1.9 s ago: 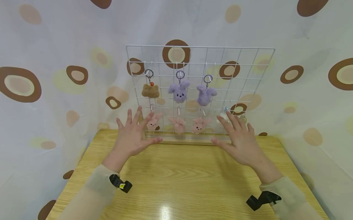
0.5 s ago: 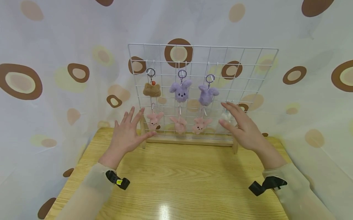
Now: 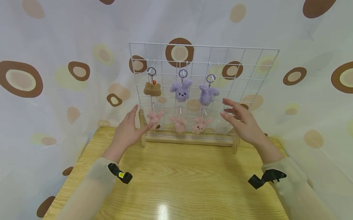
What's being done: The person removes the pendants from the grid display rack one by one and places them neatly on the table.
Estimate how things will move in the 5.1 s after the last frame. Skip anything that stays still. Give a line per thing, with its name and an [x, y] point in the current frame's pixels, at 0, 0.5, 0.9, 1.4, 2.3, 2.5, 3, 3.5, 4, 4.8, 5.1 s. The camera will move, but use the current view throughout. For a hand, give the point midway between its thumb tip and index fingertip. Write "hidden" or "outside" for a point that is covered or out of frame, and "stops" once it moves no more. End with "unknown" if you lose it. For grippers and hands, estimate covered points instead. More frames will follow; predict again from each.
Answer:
purple plush bunny keychain: [208, 95] [208, 95] [208, 95] [208, 95] [208, 95] [208, 95] [207, 95] [206, 95] [207, 96] [212, 97] [215, 100]
right hand: [225, 106] [226, 101] [225, 98] [223, 92] [218, 85] [217, 84] [216, 83] [215, 82] [216, 82] [221, 82] [223, 84]

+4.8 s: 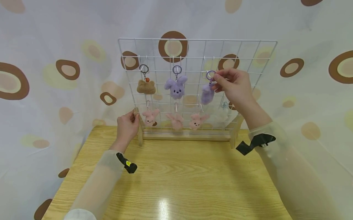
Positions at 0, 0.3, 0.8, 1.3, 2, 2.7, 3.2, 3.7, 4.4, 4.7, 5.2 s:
purple plush bunny keychain: [207, 94] [210, 97] [214, 102] [219, 115] [223, 134] [224, 152] [225, 162] [221, 166] [214, 161] stops
right hand: [216, 78] [219, 80] [224, 85] [227, 101] [231, 121] [233, 140] [233, 149] [228, 155] [220, 147] [216, 145] [216, 142]

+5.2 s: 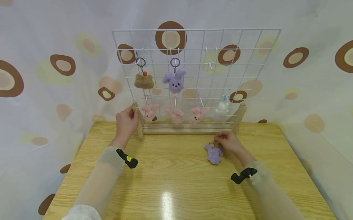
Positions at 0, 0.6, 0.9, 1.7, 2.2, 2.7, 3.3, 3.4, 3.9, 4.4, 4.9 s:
right hand: [217, 137] [216, 129] [215, 123] [210, 98] [201, 88] [194, 82] [183, 71] [184, 69] [179, 68] stops

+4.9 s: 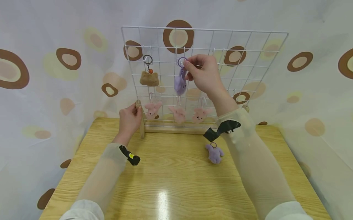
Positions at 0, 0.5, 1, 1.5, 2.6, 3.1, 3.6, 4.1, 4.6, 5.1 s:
purple plush bunny keychain: [180, 84] [180, 91] [186, 103] [188, 116] [199, 142] [202, 150] [204, 157] [202, 161] [200, 159] [200, 157]
right hand: [188, 66] [189, 73] [193, 87] [196, 103] [206, 130] [209, 139] [211, 147] [207, 150] [204, 145] [202, 141]

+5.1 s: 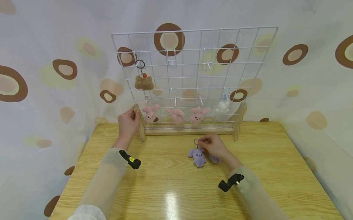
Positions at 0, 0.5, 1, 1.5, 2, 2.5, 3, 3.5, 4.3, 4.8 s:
right hand: [201, 141] [200, 140] [201, 137] [203, 131] [203, 127] [203, 119] [197, 111] [189, 105] [175, 92] [166, 84]

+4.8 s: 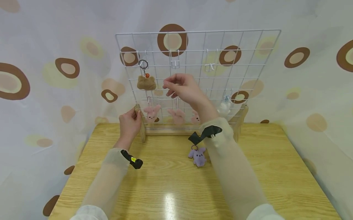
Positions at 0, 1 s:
right hand: [169, 84] [154, 71]

